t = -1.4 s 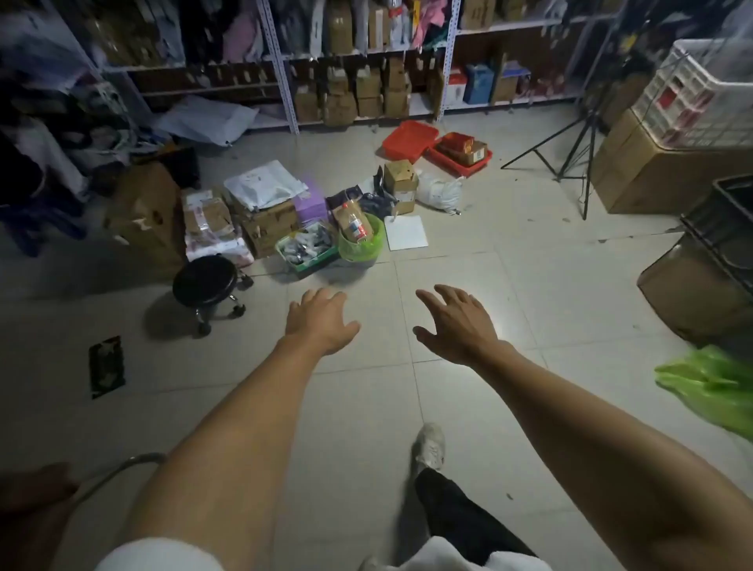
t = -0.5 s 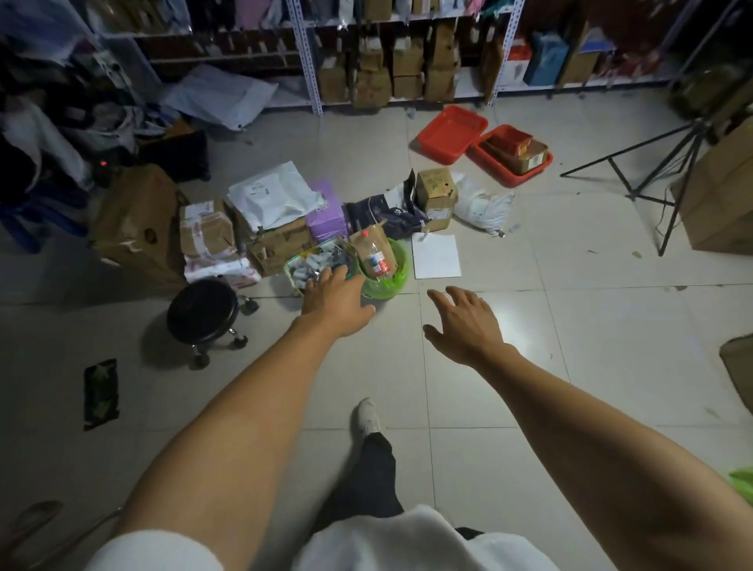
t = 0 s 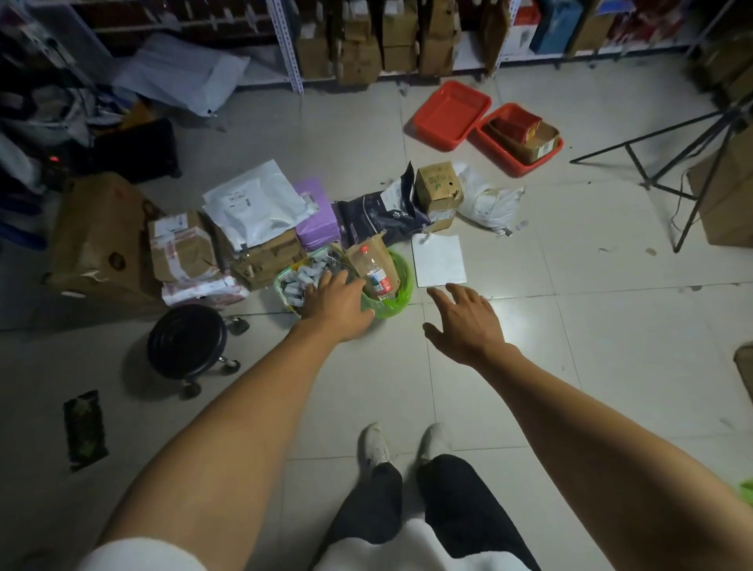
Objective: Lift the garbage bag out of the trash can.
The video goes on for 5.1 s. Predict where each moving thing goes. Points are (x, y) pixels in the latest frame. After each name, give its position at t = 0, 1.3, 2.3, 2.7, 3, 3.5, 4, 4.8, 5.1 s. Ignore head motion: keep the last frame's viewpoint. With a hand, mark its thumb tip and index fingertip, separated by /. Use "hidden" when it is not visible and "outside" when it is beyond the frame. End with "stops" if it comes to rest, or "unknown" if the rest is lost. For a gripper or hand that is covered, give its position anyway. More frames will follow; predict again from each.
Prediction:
clear plastic bottle with red cap: (375, 272) (375, 272) (372, 283) (371, 291) (367, 300) stops
left hand: (371, 308)/(360, 283) (371, 289)/(365, 273) (365, 283)/(363, 273) (360, 286)/(360, 276) (355, 292)/(352, 289) (361, 283)/(363, 281) (358, 276)/(357, 269) (352, 280)/(353, 281) (355, 292)/(357, 292)
right hand: (423, 322)/(431, 286) (383, 291)/(388, 273) (375, 285)/(386, 273) (380, 280)/(389, 277) (406, 279)/(409, 273) (404, 287)/(412, 283) (401, 280)/(408, 282) (409, 291)/(411, 296) (405, 292)/(403, 293)

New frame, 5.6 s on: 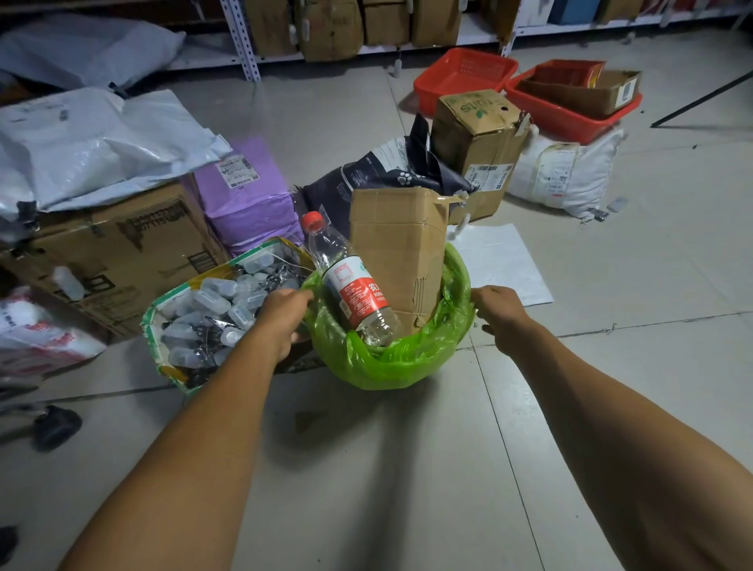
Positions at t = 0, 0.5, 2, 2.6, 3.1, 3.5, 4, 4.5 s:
green plastic garbage bag: (391, 339) (387, 332) (392, 299) (396, 287) (398, 285) (392, 290) (390, 288) (391, 284)
left hand: (313, 299)/(320, 299) (305, 270)/(309, 271) (323, 223)/(313, 234) (319, 196)/(327, 211) (312, 202)/(322, 198) (316, 214)/(315, 223) (312, 203)/(318, 212) (309, 176)/(315, 179)
right hand: (467, 300)/(472, 300) (473, 290)/(476, 286) (460, 239)/(461, 240) (463, 211)/(458, 195) (481, 213)/(471, 216) (463, 230)/(461, 240) (463, 213)/(460, 219) (460, 180)/(457, 185)

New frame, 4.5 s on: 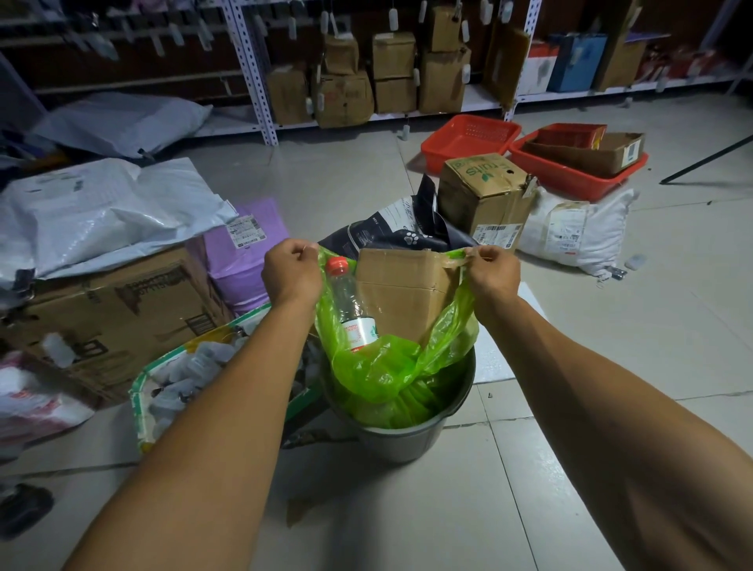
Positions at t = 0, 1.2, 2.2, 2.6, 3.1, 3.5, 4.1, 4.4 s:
flattened brown cardboard piece: (405, 294) (422, 313) (413, 331) stops
left hand: (310, 243)/(316, 246) (334, 243)/(341, 253) (336, 256)/(337, 255) (335, 249)/(336, 245) (330, 275)/(322, 276) (325, 283)/(324, 289) (334, 235)/(339, 234) (325, 239)/(330, 226)
right hand: (467, 246)/(465, 250) (455, 258)/(453, 274) (461, 262)/(459, 263) (462, 245)/(460, 246) (475, 272)/(484, 252) (483, 306)/(488, 315) (489, 260)/(481, 263) (467, 225)/(461, 230)

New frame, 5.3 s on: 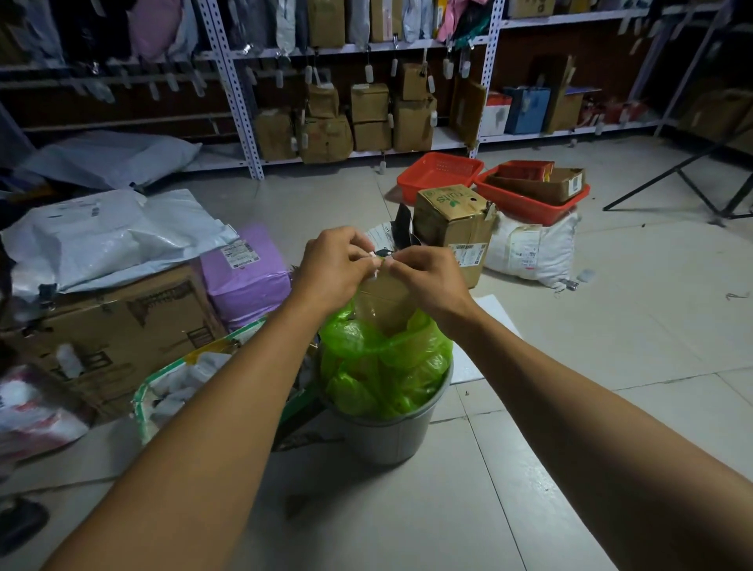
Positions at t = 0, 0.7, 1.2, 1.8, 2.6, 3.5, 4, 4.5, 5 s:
left hand: (380, 257)/(374, 250) (373, 253)/(378, 247) (376, 262)/(382, 277) (373, 266)/(383, 262) (423, 274)/(419, 278) (389, 255)/(398, 274) (384, 267)/(394, 266) (387, 274)/(397, 276) (382, 274)/(392, 274)
right hand: (384, 258)/(381, 263) (382, 266)/(379, 273) (401, 244)/(399, 248) (400, 260)/(394, 251) (402, 257)/(396, 252) (409, 260)/(408, 265) (390, 281)/(390, 281) (392, 280)/(393, 273) (401, 277)/(395, 272)

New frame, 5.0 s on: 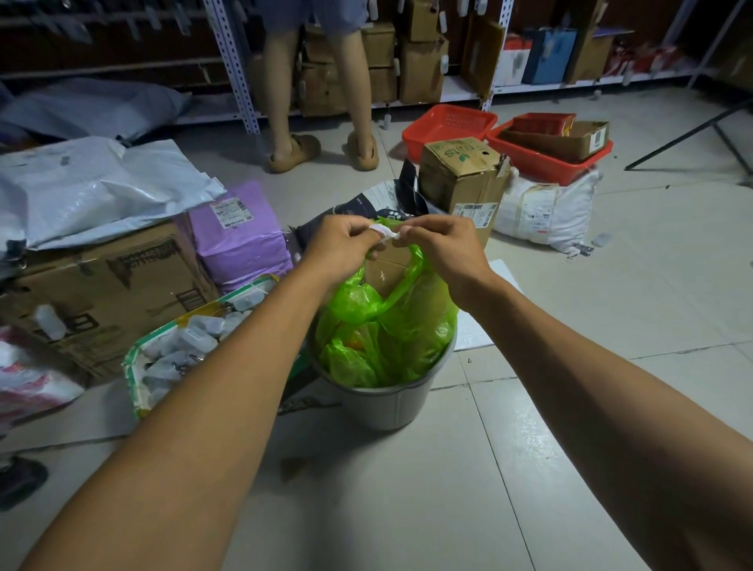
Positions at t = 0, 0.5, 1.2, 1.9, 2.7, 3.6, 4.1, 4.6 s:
left hand: (381, 232)/(392, 232) (364, 236)/(372, 235) (316, 245)/(322, 242) (350, 253)/(345, 242) (382, 236)/(380, 229) (379, 230)/(388, 227) (389, 224)/(395, 226) (408, 243)/(415, 259)
right hand: (402, 235)/(396, 230) (424, 230)/(423, 221) (455, 245)/(455, 238) (435, 241)/(454, 237) (409, 223)/(408, 232) (415, 224)/(411, 227) (403, 233)/(408, 231) (411, 228)/(415, 228)

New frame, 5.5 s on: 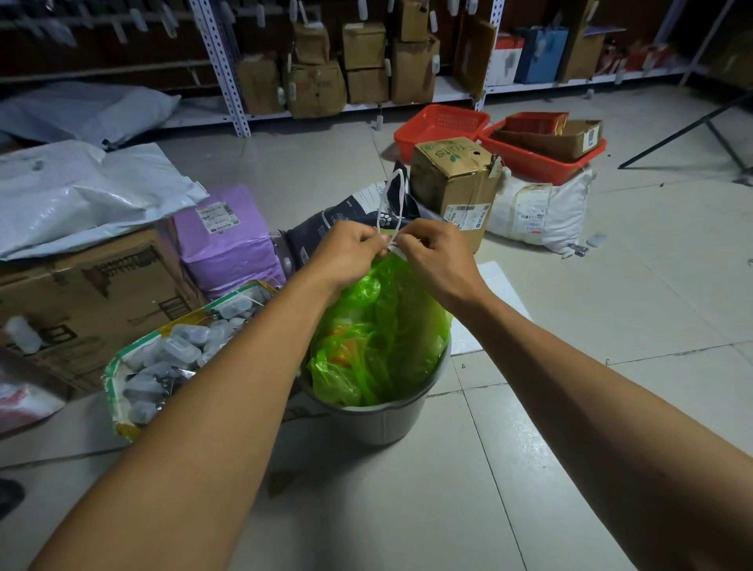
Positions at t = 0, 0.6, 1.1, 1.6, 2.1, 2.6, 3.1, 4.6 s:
left hand: (389, 232)/(390, 257) (382, 234)/(369, 230) (380, 259)/(369, 243) (375, 249)/(370, 245) (378, 255)/(372, 249) (378, 254)/(368, 249) (376, 255)/(385, 250) (360, 262)/(358, 268)
right hand: (399, 236)/(389, 246) (384, 244)/(392, 244) (384, 250)/(376, 252) (382, 250)/(381, 249) (379, 254)/(378, 250) (382, 259)/(383, 248) (386, 260)/(398, 243) (436, 267)/(427, 271)

